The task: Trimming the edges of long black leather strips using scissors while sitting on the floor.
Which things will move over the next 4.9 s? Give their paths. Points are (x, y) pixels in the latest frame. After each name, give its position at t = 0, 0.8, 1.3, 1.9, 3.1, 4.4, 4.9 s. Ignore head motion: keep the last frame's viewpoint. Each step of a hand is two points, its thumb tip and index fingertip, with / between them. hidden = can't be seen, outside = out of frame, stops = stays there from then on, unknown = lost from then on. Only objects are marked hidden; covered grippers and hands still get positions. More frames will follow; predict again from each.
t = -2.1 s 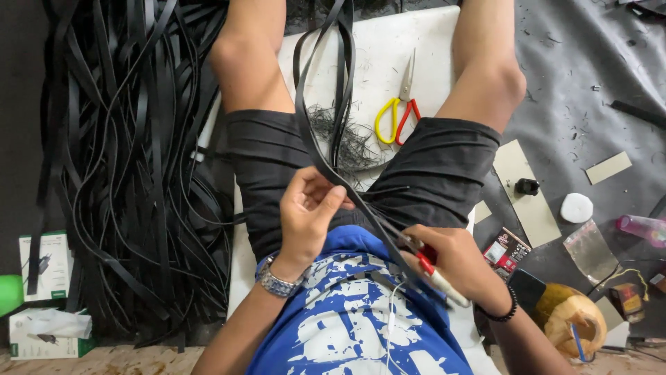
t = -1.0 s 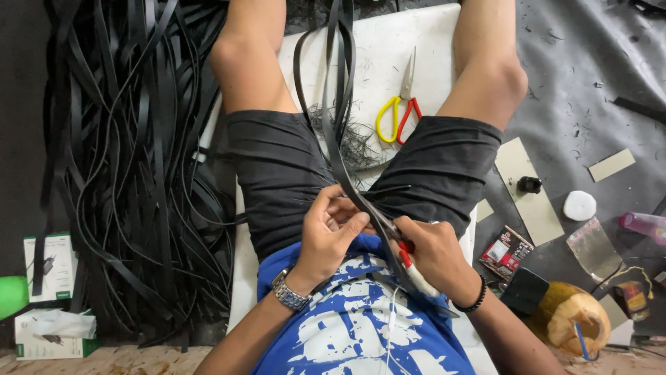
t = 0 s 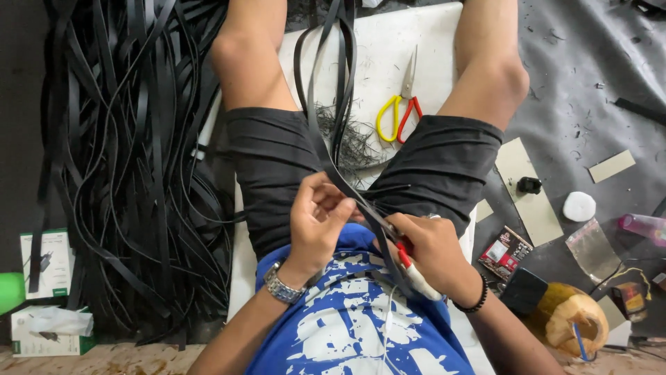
left hand: (351, 200)/(338, 183) (363, 217)/(353, 196) (361, 212)/(355, 190) (354, 204)/(345, 184) (348, 193)/(344, 173) (363, 212)/(347, 187) (351, 194)/(347, 174)
right hand: (386, 242)/(388, 236) (388, 238)/(398, 244) (384, 243)/(389, 248) (383, 239)/(393, 238) (383, 244)/(392, 250) (386, 232)/(396, 235) (379, 242)/(390, 248)

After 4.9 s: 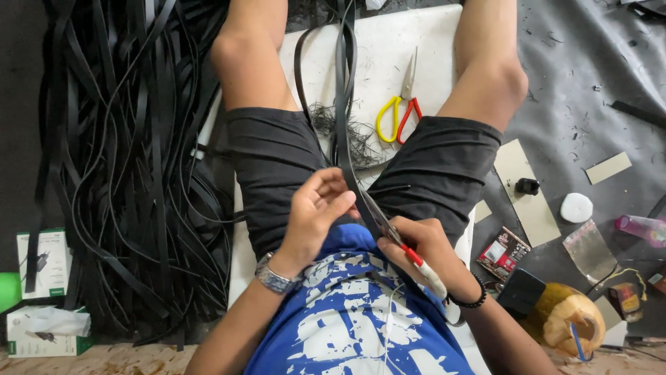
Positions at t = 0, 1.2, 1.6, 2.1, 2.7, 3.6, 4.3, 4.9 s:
red and white handled scissors: (409, 252) (396, 247) (408, 254) (401, 252) (396, 249) (417, 246) (415, 256) (396, 254)
long black leather strip: (354, 190) (352, 195) (352, 189) (347, 187) (348, 193) (352, 195) (336, 184) (343, 192)
left hand: (351, 194)/(347, 174) (359, 210)/(351, 190) (352, 199)/(350, 181) (348, 193)/(337, 175) (357, 207)/(350, 189) (357, 209)/(351, 191) (323, 180)/(318, 163) (346, 202)/(340, 188)
right hand: (379, 242)/(390, 248) (386, 231)/(397, 238) (381, 244)/(393, 251) (382, 237)/(384, 227) (385, 235)/(395, 236) (387, 238)/(394, 246) (391, 250)/(404, 247) (381, 239)/(393, 245)

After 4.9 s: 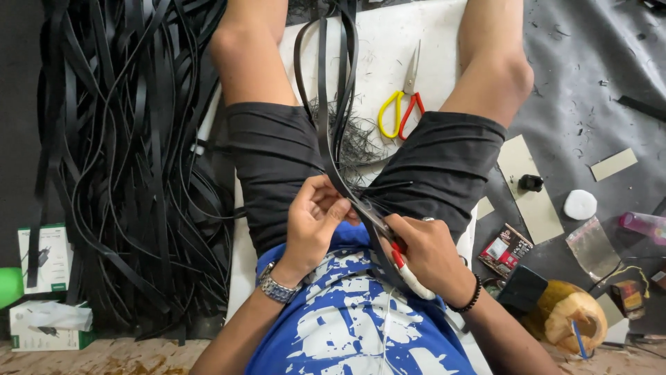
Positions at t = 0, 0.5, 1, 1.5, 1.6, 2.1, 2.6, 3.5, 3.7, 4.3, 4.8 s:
red and white handled scissors: (396, 252) (398, 252) (395, 250) (410, 250) (409, 252) (403, 249) (397, 248) (419, 237) (407, 244) (396, 245) (412, 238)
long black leather strip: (343, 190) (346, 191) (351, 195) (351, 186) (344, 182) (344, 180) (348, 188) (341, 181) (338, 179) (351, 189) (358, 196)
left hand: (346, 199)/(340, 185) (349, 205)/(333, 172) (359, 211)/(341, 175) (350, 198)/(342, 168) (337, 182)/(329, 156) (342, 188)/(328, 165) (352, 201)/(340, 181) (334, 181)/(330, 161) (332, 180)/(321, 160) (359, 203)/(348, 185) (365, 210)/(356, 195)
right hand: (382, 236)/(393, 242) (387, 239)/(396, 241) (386, 238)/(392, 237) (382, 237)/(389, 244) (379, 242)/(386, 249) (384, 236)/(389, 229) (386, 234)/(391, 233) (390, 230)/(393, 241) (389, 235)/(396, 218) (382, 231)/(389, 227) (384, 223)/(383, 231)

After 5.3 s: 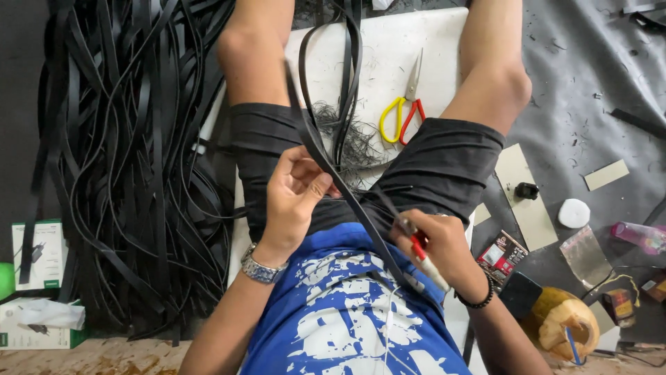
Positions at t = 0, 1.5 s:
red and white handled scissors: (416, 247) (397, 252)
long black leather strip: (339, 183) (357, 208)
left hand: (328, 175)/(318, 152) (342, 192)/(338, 161)
right hand: (395, 234)/(398, 224) (374, 243)/(379, 241)

